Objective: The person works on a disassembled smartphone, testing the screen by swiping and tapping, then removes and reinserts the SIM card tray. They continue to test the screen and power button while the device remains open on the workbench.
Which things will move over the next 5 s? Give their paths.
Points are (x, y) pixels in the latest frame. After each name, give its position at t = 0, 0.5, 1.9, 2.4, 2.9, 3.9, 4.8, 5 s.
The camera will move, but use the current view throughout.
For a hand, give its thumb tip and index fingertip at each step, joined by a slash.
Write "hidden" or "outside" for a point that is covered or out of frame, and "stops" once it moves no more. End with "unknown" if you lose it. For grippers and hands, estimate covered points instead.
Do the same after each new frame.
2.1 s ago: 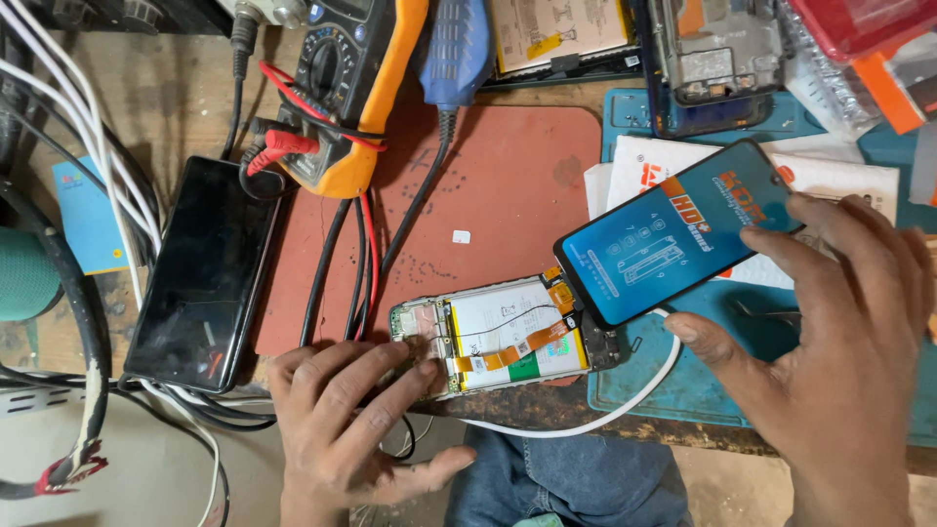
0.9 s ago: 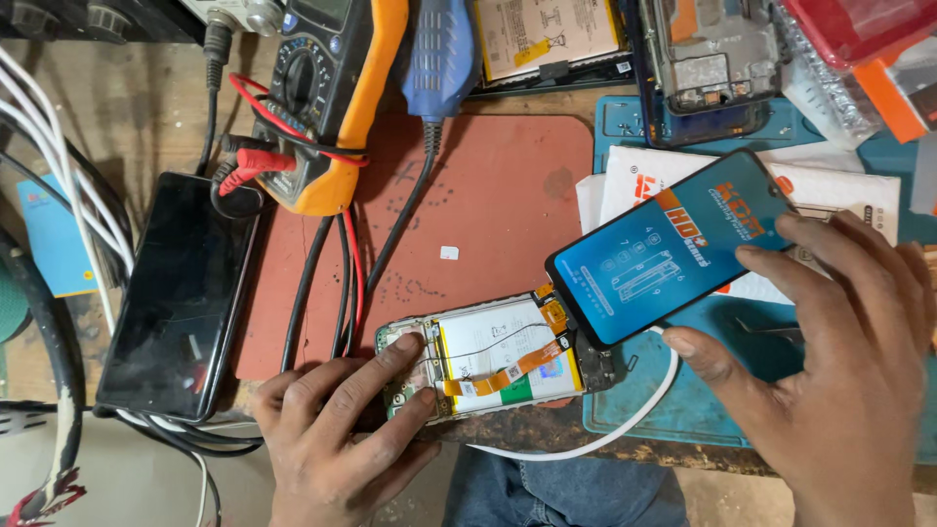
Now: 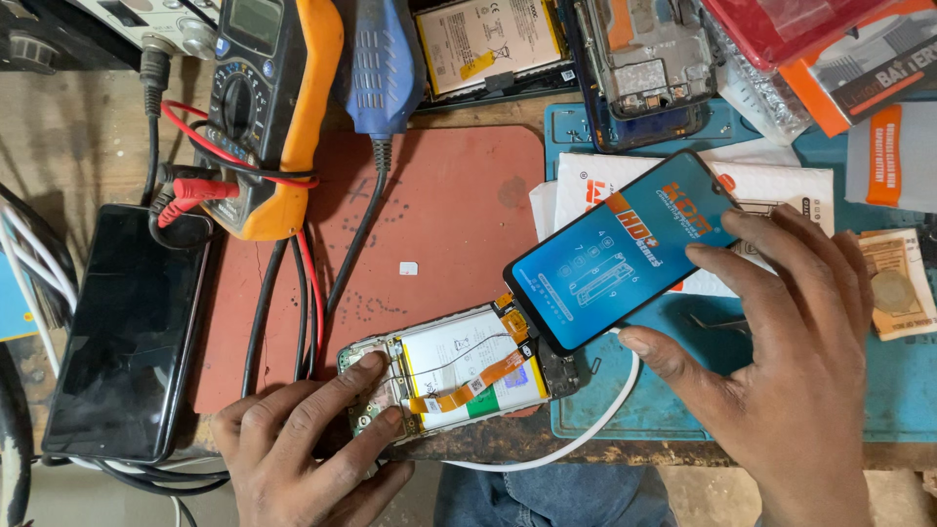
opened smartphone body with exposed battery: (458, 369) (459, 368) (458, 373) (456, 374) (466, 366) (469, 364) (479, 357) (472, 360)
left hand: (414, 463)/(392, 418) (414, 460)/(395, 417) (417, 450)/(392, 420) (417, 451)/(391, 417) (421, 457)/(402, 413) (426, 454)/(403, 408) (427, 444)/(404, 398) (419, 452)/(392, 395)
right hand: (631, 343)/(705, 261) (559, 437)/(599, 291) (519, 457)/(567, 288) (523, 452)/(570, 298) (563, 448)/(610, 298) (651, 363)/(646, 334) (655, 340)/(659, 324) (644, 343)/(651, 333)

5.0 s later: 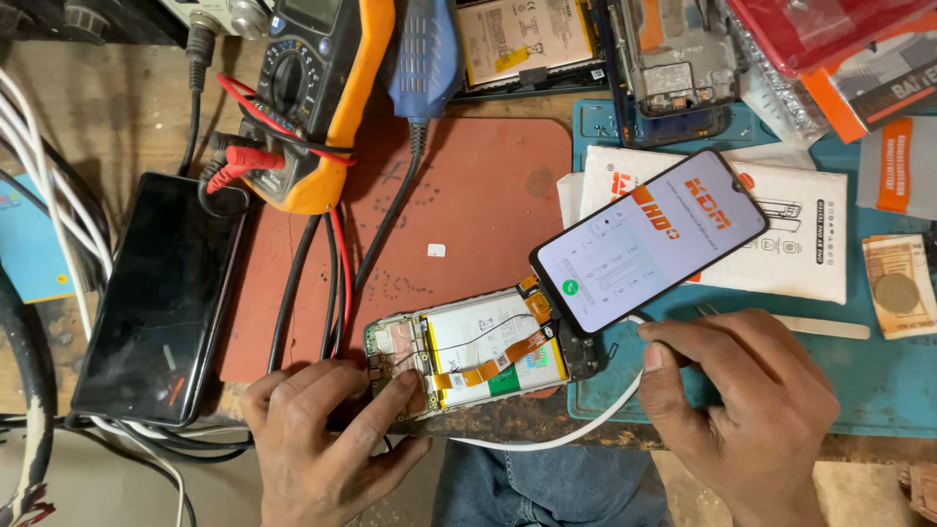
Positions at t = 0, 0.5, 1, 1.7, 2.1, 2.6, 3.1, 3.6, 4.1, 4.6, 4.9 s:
left hand: (425, 438)/(404, 378) (427, 439)/(400, 385) (433, 439)/(409, 383) (425, 435)/(402, 380) (426, 421)/(413, 372) (418, 423)/(414, 370) (424, 421)/(412, 373) (419, 419)/(411, 373) stops
right hand: (654, 339)/(661, 329) (643, 340)/(658, 328) (658, 350)/(673, 336) (647, 337)/(662, 329) (661, 333)/(670, 320) (656, 327)/(667, 316) (652, 328)/(665, 317) (652, 334)/(667, 326) (649, 333)/(663, 326) (640, 347)/(646, 326) (623, 378)/(608, 308)

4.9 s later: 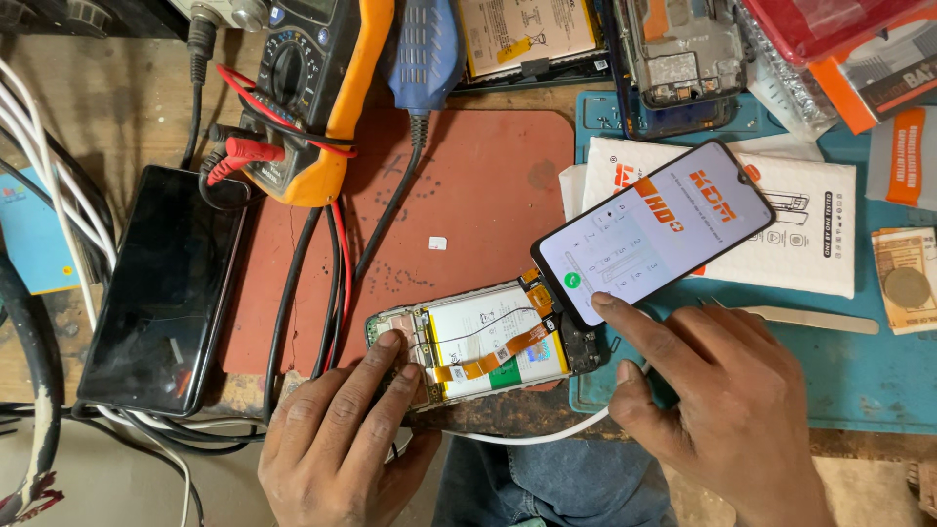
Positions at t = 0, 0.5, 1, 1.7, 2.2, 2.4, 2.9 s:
opened smartphone body with exposed battery: (485, 344) (476, 344) (476, 344) (453, 343) (453, 342) (455, 341) (459, 335)
left hand: (421, 410)/(408, 372) (419, 415)/(400, 372) (421, 420)/(401, 375) (401, 420)/(378, 372) (404, 417)/(378, 371) (405, 417)/(380, 369) (407, 412)/(386, 363)
right hand: (626, 374)/(611, 302) (610, 382)/(594, 304) (626, 362)/(621, 301) (612, 367)/(609, 301) (611, 363)/(609, 300) (624, 359)/(625, 297) (659, 336)/(670, 281)

